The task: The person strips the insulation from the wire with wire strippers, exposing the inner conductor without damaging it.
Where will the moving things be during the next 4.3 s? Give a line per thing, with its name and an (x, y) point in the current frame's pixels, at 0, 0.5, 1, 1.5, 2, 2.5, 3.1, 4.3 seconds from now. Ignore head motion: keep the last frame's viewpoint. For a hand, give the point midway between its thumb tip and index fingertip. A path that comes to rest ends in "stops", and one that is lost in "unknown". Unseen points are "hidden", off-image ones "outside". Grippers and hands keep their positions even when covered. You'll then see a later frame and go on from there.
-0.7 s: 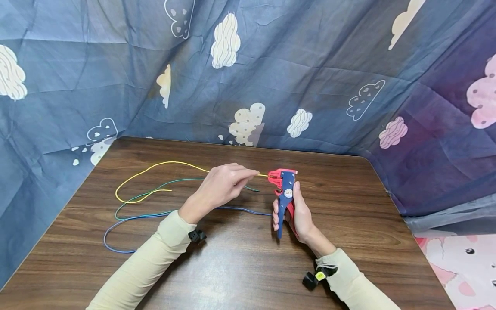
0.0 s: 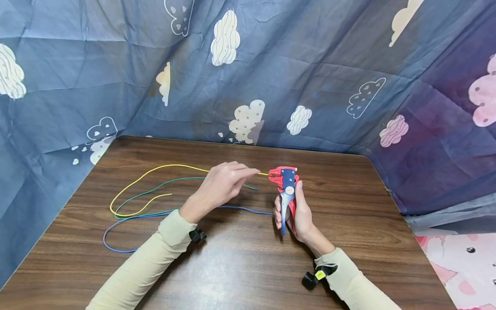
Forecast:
yellow wire: (156, 168) (155, 168) (155, 165) (154, 165) (154, 172) (155, 157) (154, 152) (153, 163)
left hand: (261, 174) (259, 173) (258, 172) (256, 170) (258, 170) (253, 166) (247, 155) (241, 159)

